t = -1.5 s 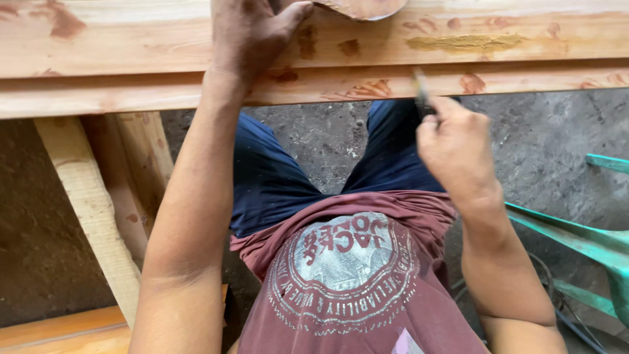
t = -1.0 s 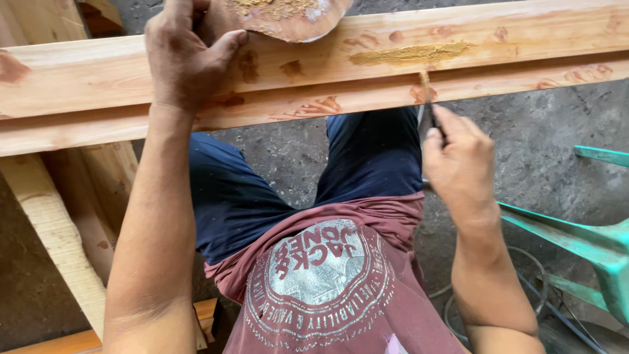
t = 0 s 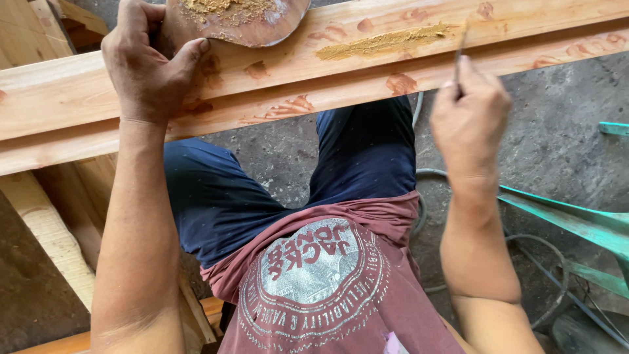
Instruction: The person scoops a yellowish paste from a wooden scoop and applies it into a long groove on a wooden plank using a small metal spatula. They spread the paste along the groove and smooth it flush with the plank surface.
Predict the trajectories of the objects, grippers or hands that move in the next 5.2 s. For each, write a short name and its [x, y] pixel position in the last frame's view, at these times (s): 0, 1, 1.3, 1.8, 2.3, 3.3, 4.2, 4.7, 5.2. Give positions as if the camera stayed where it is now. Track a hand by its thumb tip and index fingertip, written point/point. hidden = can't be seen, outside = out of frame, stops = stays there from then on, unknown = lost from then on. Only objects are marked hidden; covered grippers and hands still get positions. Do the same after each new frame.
wooden scoop with yellow paste: [236, 15] [238, 18] [240, 21] [245, 3] outside [198, 48] [447, 72] [478, 111] [493, 85]
small metal spatula: [459, 57] [407, 66] [358, 77] [283, 23] [410, 75] [512, 171] outside outside outside
left hand: [197, 44]/[164, 29] [197, 46]/[165, 25] [201, 42]/[165, 20] [207, 40]/[167, 21] [193, 52]/[161, 39] [197, 135]/[176, 138] [410, 132]/[374, 100] [450, 158]/[419, 124] [474, 145]/[437, 109]
right hand: [451, 79]/[457, 59] [406, 87]/[411, 60] [352, 112]/[363, 81] [316, 51]/[302, 22] [424, 100]/[422, 76] [530, 204]/[528, 174] outside outside unknown

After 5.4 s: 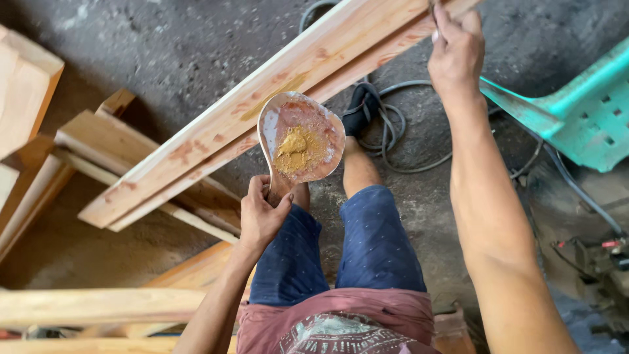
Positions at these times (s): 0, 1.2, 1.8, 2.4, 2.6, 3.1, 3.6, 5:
wooden scoop with yellow paste: [300, 141] [226, 174] [223, 174] [218, 173] [214, 174] [208, 171] stops
small metal spatula: [433, 12] [296, 126] [292, 115] [288, 106] [271, 111] [268, 117] [266, 122] [256, 125]
left hand: [290, 195]/[273, 182] [229, 224]/[216, 215] [224, 222]/[211, 214] [221, 219]/[209, 213] [217, 218]/[204, 213] [214, 217]/[200, 212] stops
right hand: [440, 38]/[434, 16] [312, 145]/[304, 131] [336, 101]/[326, 90] [295, 119]/[287, 104] [279, 128]/[271, 114] [318, 114]/[312, 98] [278, 142]/[265, 127] [273, 134]/[263, 124]

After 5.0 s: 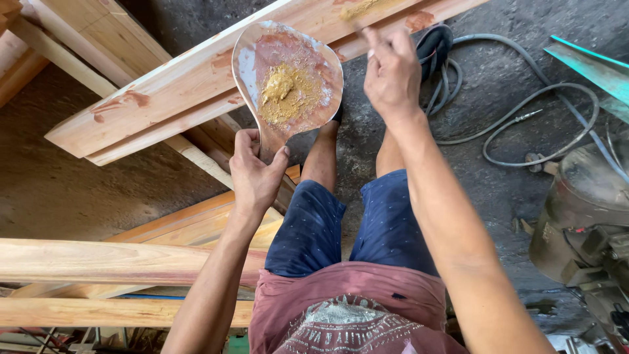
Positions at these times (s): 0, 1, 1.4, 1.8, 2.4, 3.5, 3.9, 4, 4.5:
small metal spatula: [360, 29] [382, 21] [341, 46] hidden hidden [396, 64] [376, 32] [414, 22] [392, 24]
right hand: [379, 47]/[372, 28] [377, 49]/[384, 20] [364, 65]/[358, 43] [464, 20]/[459, 1] [436, 31]/[429, 5] [400, 85]/[396, 72] [392, 45]/[393, 42] [427, 35]/[427, 30] [403, 33]/[404, 31]

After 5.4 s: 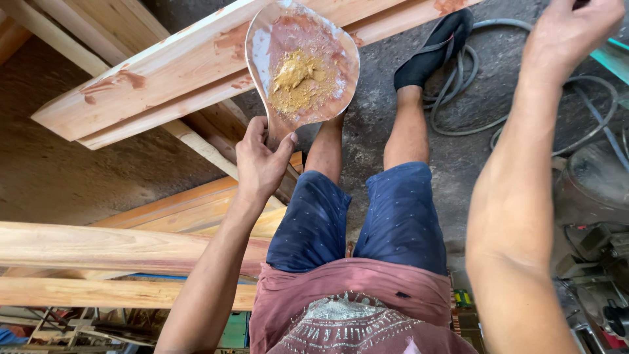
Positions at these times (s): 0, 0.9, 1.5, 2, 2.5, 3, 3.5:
small metal spatula: hidden hidden [393, 65] [403, 50] [413, 36] [423, 22] [373, 25]

